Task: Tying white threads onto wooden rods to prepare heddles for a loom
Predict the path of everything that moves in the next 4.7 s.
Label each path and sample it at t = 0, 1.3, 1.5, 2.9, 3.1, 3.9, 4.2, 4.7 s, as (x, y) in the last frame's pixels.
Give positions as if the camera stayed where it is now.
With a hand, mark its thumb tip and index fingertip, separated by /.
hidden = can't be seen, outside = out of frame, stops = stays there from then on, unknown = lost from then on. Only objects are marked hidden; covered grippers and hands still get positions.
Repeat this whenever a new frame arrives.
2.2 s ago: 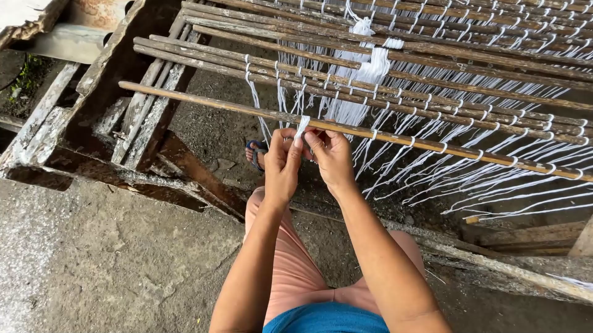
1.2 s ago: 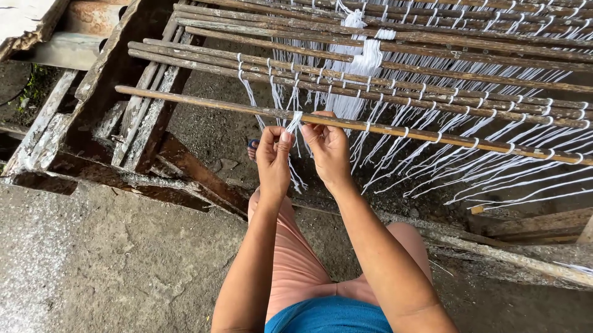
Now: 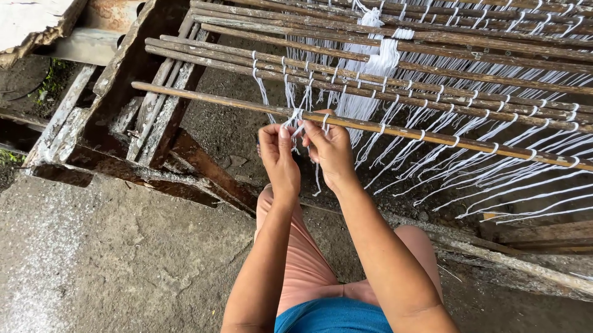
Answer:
small bunch of white threads: (295, 120) (277, 117) (277, 117) (285, 131) (286, 131) (263, 112) (252, 113) (247, 117)
left hand: (281, 131)/(285, 132) (268, 123)/(273, 126) (272, 123)/(277, 127) (288, 144)/(290, 141) (280, 141)/(284, 142) (256, 117)/(264, 114) (250, 120)/(257, 114) (241, 129)/(247, 121)
right hand: (306, 126)/(305, 126) (324, 127)/(309, 135) (313, 124)/(299, 135) (305, 206)/(309, 214) (287, 169)/(301, 151) (314, 162)/(304, 156) (313, 170)/(303, 165) (298, 207)/(296, 209)

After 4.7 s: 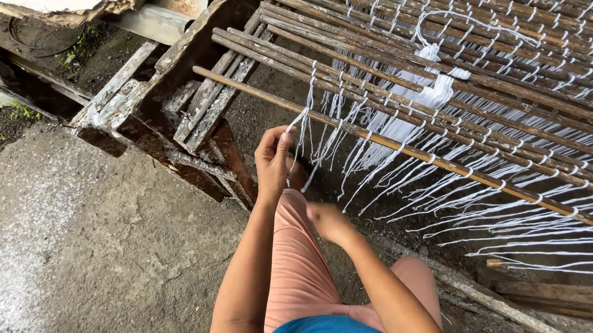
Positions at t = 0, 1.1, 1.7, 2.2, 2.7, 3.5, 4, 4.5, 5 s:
orange-brown wooden rod: (408, 150) (408, 150) (410, 143) (412, 140) (418, 126) stops
grey-brown wooden rod: hidden hidden hidden hidden (467, 87) (467, 91) (455, 98) (438, 107) (405, 144)
small bunch of white threads: (296, 121) (281, 118) hidden hidden hidden hidden hidden hidden hidden
thick bunch of white threads: hidden hidden hidden hidden (427, 89) (428, 87) (429, 117) (431, 168) (355, 151)
left hand: (289, 131)/(295, 125) (281, 121)/(286, 119) unknown
right hand: (313, 218)/(310, 219) (309, 158)/(300, 152) (586, 295)/(576, 273) outside (543, 101)/(543, 91) (530, 111)/(529, 104) unknown

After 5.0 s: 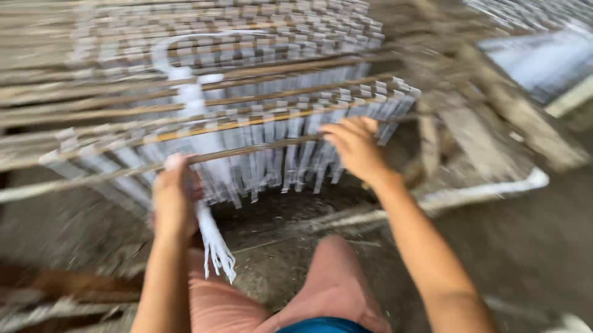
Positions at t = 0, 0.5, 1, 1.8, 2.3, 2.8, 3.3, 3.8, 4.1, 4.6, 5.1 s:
thick bunch of white threads: (190, 190) (208, 170) (232, 167) (227, 167) (226, 170) (225, 168) (204, 173) (200, 171) (199, 174) (201, 173) (212, 171)
left hand: (184, 158)/(196, 168) (215, 156)/(226, 159) (240, 171)/(238, 169) (230, 174)/(232, 175) (231, 176)/(230, 175) (227, 176)/(231, 175) (214, 180)/(211, 182) (207, 177)/(209, 185) (208, 179)/(211, 187) (208, 180)/(208, 177) (212, 179)/(219, 178)
right hand: (327, 136)/(323, 131) (333, 133)/(328, 129) (301, 164)/(295, 162) (244, 161)/(241, 163) (240, 164)/(238, 166) (241, 175)/(239, 161) (290, 154)/(283, 146) (403, 129)/(402, 135) (411, 126)/(402, 135) (335, 214)/(344, 217) (219, 175)/(217, 167)

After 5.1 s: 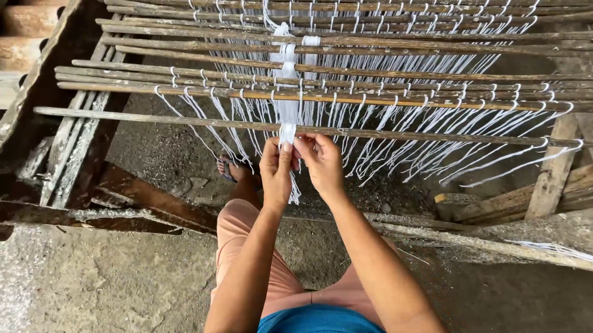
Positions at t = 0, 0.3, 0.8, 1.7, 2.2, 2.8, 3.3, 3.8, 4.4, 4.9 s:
thick bunch of white threads: (287, 135) (287, 134) (285, 135) (287, 137) (277, 138) (276, 139) (287, 134) (288, 138) stops
right hand: (294, 142)/(294, 133) (306, 136)/(305, 134) (326, 137)/(319, 135) (307, 137)/(305, 127) (406, 145)/(397, 146) (465, 156)/(428, 163) (389, 191)/(393, 193) (296, 147)/(298, 137) (315, 140)/(314, 141) (320, 144)/(315, 148)

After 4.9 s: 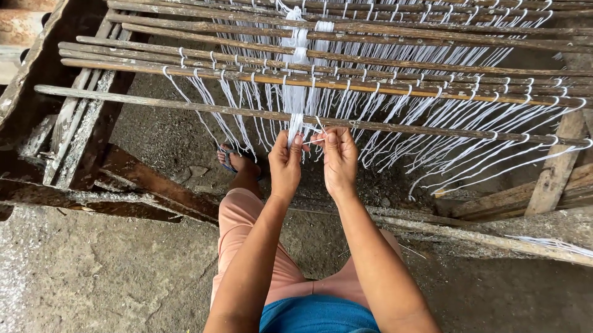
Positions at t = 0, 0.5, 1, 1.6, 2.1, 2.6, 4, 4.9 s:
thick bunch of white threads: (296, 127) (293, 127) (292, 129) (284, 128) (282, 129) (268, 131) (280, 129) (281, 129)
left hand: (297, 137)/(304, 142) (292, 136)/(299, 144) (290, 139)/(294, 138) (279, 139)/(284, 139) (286, 143)/(287, 148) (274, 142)/(276, 147) (278, 138)/(284, 141) (281, 143)/(286, 144)
right hand: (331, 132)/(325, 136) (349, 134)/(341, 134) (308, 196)/(304, 206) (314, 135)/(314, 131) (317, 140)/(317, 133) (413, 135)/(396, 137) (288, 131)/(286, 126) (284, 144)/(287, 135)

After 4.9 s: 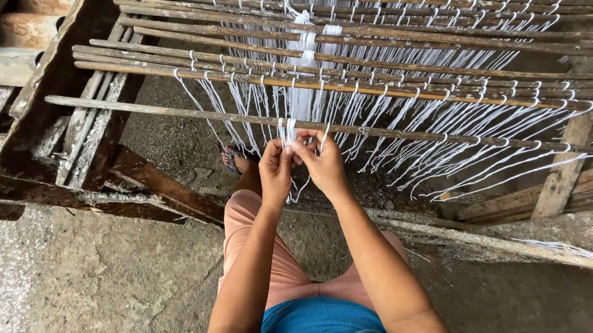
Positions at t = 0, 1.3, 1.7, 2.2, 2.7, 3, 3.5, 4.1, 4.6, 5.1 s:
thick bunch of white threads: (289, 132) (267, 134) (266, 132) (267, 133) (274, 131) (264, 128) stops
left hand: (289, 146)/(294, 146) (267, 149)/(269, 140) (266, 141)/(275, 142) (267, 143)/(275, 143) (268, 146)/(274, 141) (260, 140)/(267, 140) (264, 142)/(271, 141) (265, 138)/(273, 138) (264, 140)/(270, 145) (263, 144)/(267, 144)
right hand: (292, 147)/(295, 138) (328, 136)/(313, 130) (390, 141)/(373, 149) (355, 167)/(342, 174) (288, 178)/(288, 178) (305, 130)/(302, 124) (285, 130)/(287, 127) (342, 135)/(324, 142) (314, 172)/(301, 181) (285, 176)/(282, 183)

